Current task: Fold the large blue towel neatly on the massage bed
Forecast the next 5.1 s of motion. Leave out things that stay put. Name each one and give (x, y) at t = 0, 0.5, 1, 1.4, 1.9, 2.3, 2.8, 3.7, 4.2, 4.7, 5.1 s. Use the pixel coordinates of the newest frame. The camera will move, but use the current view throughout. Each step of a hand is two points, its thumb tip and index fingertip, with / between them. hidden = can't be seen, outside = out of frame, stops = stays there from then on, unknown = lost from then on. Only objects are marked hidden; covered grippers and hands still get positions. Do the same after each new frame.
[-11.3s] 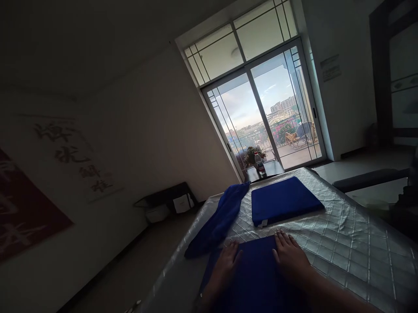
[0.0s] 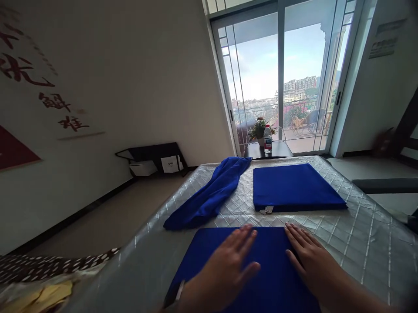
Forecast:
left hand: (258, 265)/(257, 232) (271, 261)/(268, 229) (220, 254)/(220, 225) (214, 250)/(215, 223) (217, 246)/(216, 224) (242, 250)/(236, 225) (309, 276)/(298, 237) (215, 249)/(213, 229) (218, 249)/(213, 229) (303, 281)/(287, 245) (216, 255)/(211, 234)
right hand: (286, 251)/(282, 228) (286, 250)/(282, 228) (289, 255)/(282, 226) (288, 255)/(280, 226) (286, 250)/(280, 224) (290, 251)/(285, 227) (292, 253)/(284, 230) (290, 249)/(285, 227) (291, 250)/(287, 228) stops

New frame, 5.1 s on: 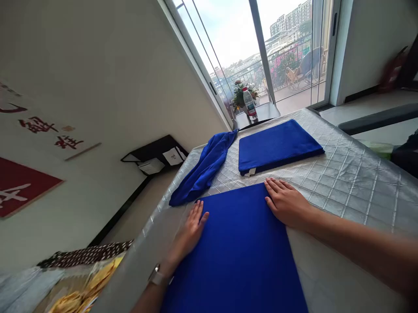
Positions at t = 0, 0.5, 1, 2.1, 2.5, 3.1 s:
left hand: (209, 215)/(205, 202) (205, 215)/(200, 203) (206, 215)/(200, 202) (205, 215)/(199, 202) (246, 229)/(240, 205) (217, 248)/(212, 225)
right hand: (266, 198)/(264, 182) (264, 198)/(262, 182) (265, 200)/(260, 187) (260, 238)/(260, 209) (264, 236)/(264, 210) (267, 234)/(265, 209)

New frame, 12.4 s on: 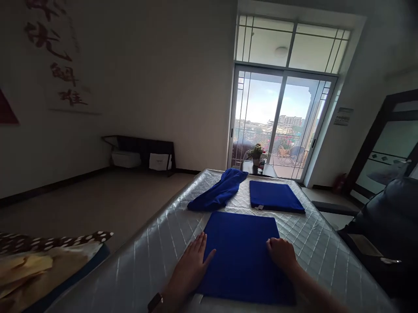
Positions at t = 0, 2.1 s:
left hand: (214, 251)/(206, 236) (220, 232)/(216, 221)

